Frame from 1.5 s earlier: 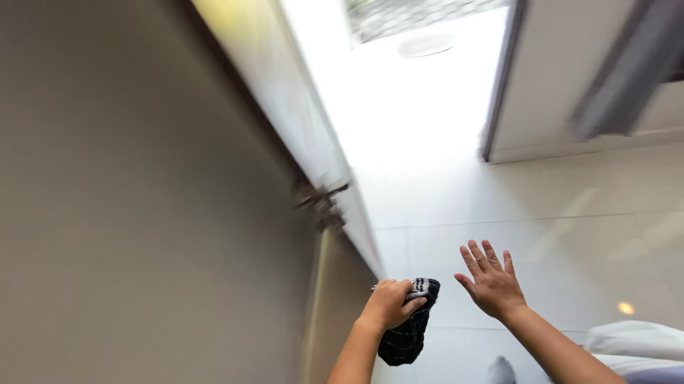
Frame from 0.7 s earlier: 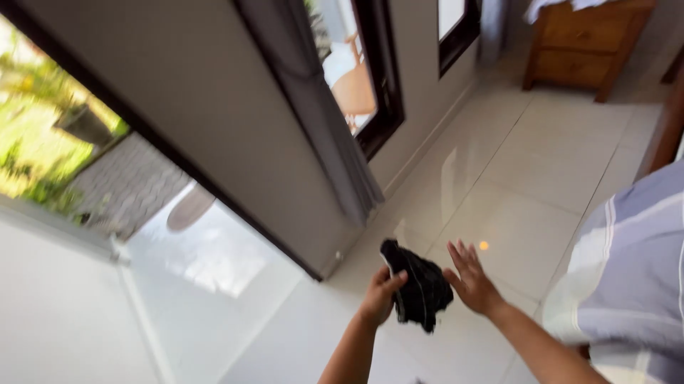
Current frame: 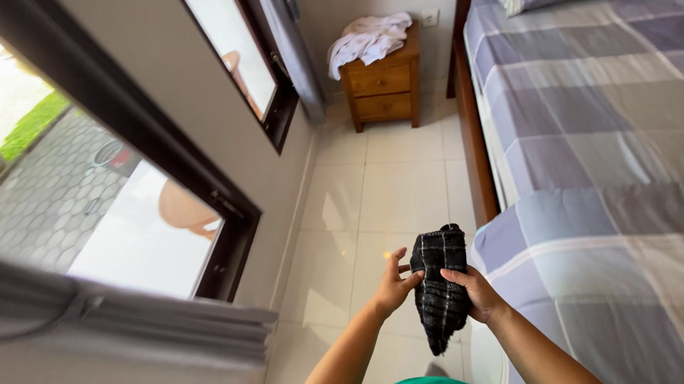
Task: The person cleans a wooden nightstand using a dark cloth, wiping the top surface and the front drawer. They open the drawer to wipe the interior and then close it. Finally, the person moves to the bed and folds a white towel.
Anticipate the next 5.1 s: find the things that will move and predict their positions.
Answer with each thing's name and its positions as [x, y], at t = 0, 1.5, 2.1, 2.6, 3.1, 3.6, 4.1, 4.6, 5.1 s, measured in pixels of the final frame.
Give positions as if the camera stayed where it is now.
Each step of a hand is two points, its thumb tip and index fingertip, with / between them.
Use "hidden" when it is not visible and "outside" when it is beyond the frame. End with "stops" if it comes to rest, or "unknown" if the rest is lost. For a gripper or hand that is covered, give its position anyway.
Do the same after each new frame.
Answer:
dark plaid cloth: [440, 284] [346, 48] [328, 38] [325, 41] [343, 53] [354, 8] outside outside [408, 18]
white towel: [369, 41] [369, 41] [369, 41] [370, 35] [363, 38] outside outside outside outside
left hand: [421, 272]/[409, 252] [354, 32]/[353, 35] [336, 29]/[334, 26] [350, 41]/[343, 31] [347, 44]/[344, 41] outside outside outside [386, 15]/[381, 15]
right hand: [445, 269]/[433, 266] [379, 32]/[389, 17] [377, 41]/[369, 27] [384, 18]/[368, 18] [372, 29]/[375, 26] outside outside [481, 12]/[497, 9] [414, 12]/[412, 18]

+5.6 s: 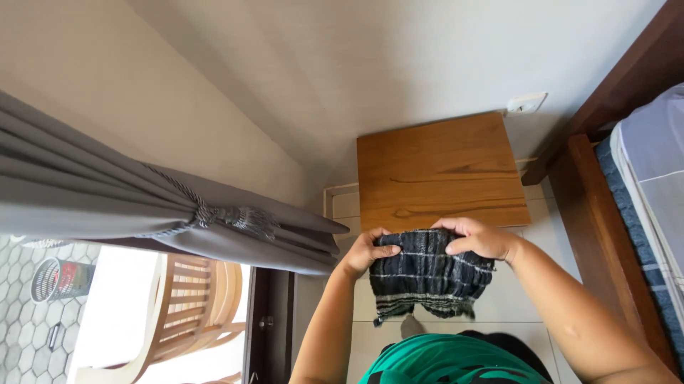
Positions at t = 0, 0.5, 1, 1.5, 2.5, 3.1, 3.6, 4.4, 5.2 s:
dark plaid cloth: [430, 273] [429, 187] [426, 194] [497, 147] [489, 125] [501, 129] [478, 130] [444, 199] [488, 158]
left hand: [399, 249]/[401, 240] [404, 215]/[402, 206] [403, 204]/[396, 201] [375, 195]/[359, 195] [377, 193]/[365, 199] [375, 195]/[362, 201] stops
right hand: [447, 252]/[428, 239] [460, 207]/[451, 197] [432, 199]/[434, 185] [469, 161]/[489, 160] [439, 133]/[444, 120] [477, 121]/[492, 119] [457, 128]/[471, 115] [422, 213]/[423, 191] [462, 164]/[471, 148]

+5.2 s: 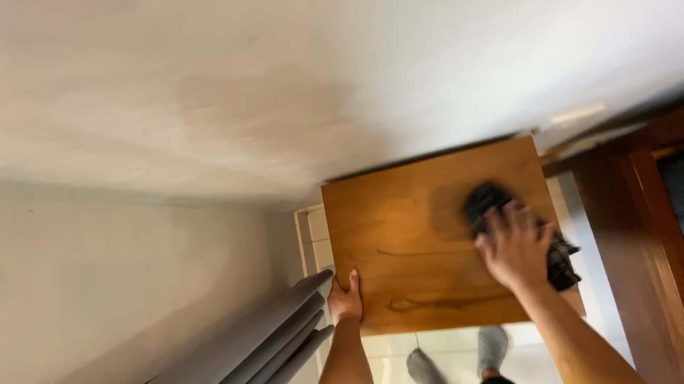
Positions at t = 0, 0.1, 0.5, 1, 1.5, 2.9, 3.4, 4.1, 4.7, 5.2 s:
dark plaid cloth: [515, 229] [510, 201] [482, 262] [472, 305] [463, 316] [456, 298] [442, 312] [446, 273] [432, 252] [502, 205]
left hand: [354, 271]/[334, 274] [355, 271]/[335, 273] [355, 268]/[337, 271] [355, 268]/[335, 273] [349, 274]/[333, 268] [373, 314]/[368, 299] [423, 359]/[459, 357] [416, 318]/[428, 306] [423, 294]/[414, 260] [391, 319]/[373, 288]
right hand: [476, 237]/[488, 210] [464, 208]/[480, 180] [453, 287]/[451, 258] [443, 326]/[436, 297] [434, 337]/[428, 304] [447, 294]/[463, 262] [456, 283]/[462, 256] [503, 284]/[491, 265] [459, 259]/[455, 235] [501, 229]/[510, 205]

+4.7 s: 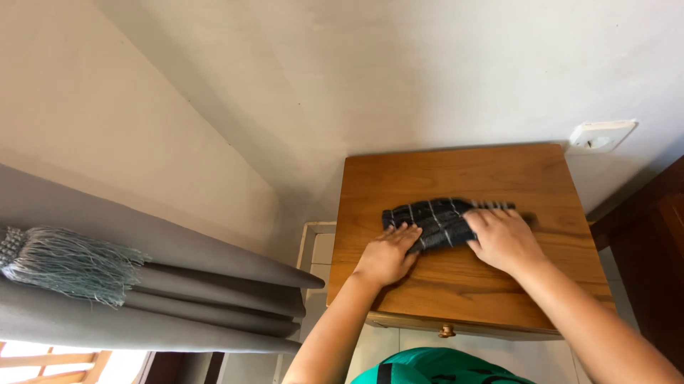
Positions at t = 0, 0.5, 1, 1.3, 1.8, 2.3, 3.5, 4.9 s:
dark plaid cloth: [440, 223] [524, 182] [446, 165] [359, 177] [449, 163] [344, 193] [422, 168] [562, 186]
left hand: [421, 263]/[419, 225] [378, 283]/[368, 248] [349, 269]/[341, 244] [349, 270]/[345, 248] [346, 266]/[345, 249] [342, 271]/[334, 252] [309, 268]/[306, 243] [405, 215]/[394, 190]
right hand: [469, 241]/[468, 215] [520, 213]/[532, 179] [426, 164]/[441, 160] [350, 201]/[351, 172] [422, 182]/[436, 175] [345, 223]/[331, 203] [394, 187]/[409, 172] [522, 198]/[541, 195]

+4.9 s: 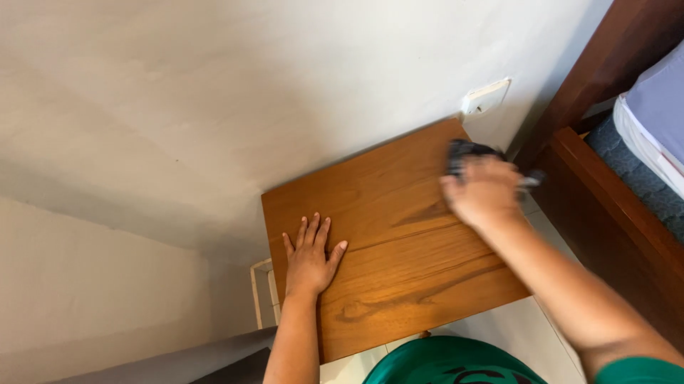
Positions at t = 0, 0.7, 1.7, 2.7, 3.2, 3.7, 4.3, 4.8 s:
dark plaid cloth: [479, 165] [319, 220] [351, 217] [266, 211] [263, 206] [359, 192] [385, 206] [306, 240]
left hand: [346, 244]/[326, 220] [296, 232]/[280, 216] [386, 243]/[376, 207] [304, 213]/[277, 192] [303, 209]/[288, 190] [398, 228]/[397, 185] [333, 207]/[315, 188] [286, 246]/[258, 224]
right hand: [449, 188]/[464, 179] [314, 259]/[311, 226] [418, 169]/[426, 151] [409, 164]/[409, 159] [415, 152]/[415, 153] [420, 143]/[416, 150] [369, 229]/[368, 192] [323, 275]/[317, 257]

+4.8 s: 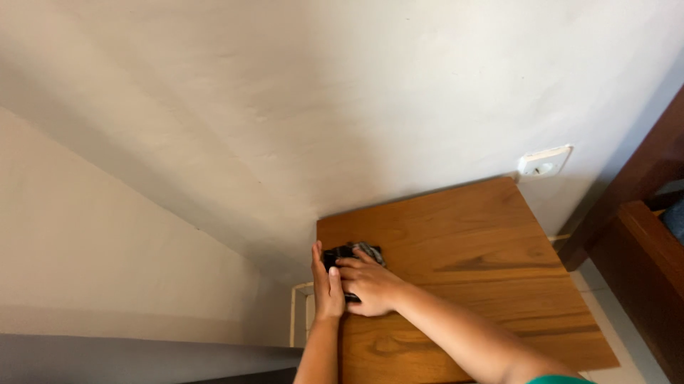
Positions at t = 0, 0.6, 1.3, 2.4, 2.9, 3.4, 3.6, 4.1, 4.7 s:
dark plaid cloth: [351, 265] [341, 292] [362, 232] [340, 310] [390, 301] [548, 323] [512, 325] [544, 340] [553, 301]
left hand: [333, 266]/[312, 243] [297, 269]/[294, 250] [313, 263]/[297, 249] [275, 277]/[292, 251] [309, 270]/[320, 253] [407, 352]/[384, 313] [421, 371]/[407, 330] [567, 345]/[556, 285] [567, 289]/[549, 239]
right hand: [361, 300]/[357, 282] [347, 302]/[351, 288] [355, 257]/[362, 239] [345, 351]/[333, 315] [381, 345]/[389, 309] [519, 359]/[532, 338] [505, 360]/[511, 336] [552, 342]/[539, 331] [559, 322]/[545, 289]

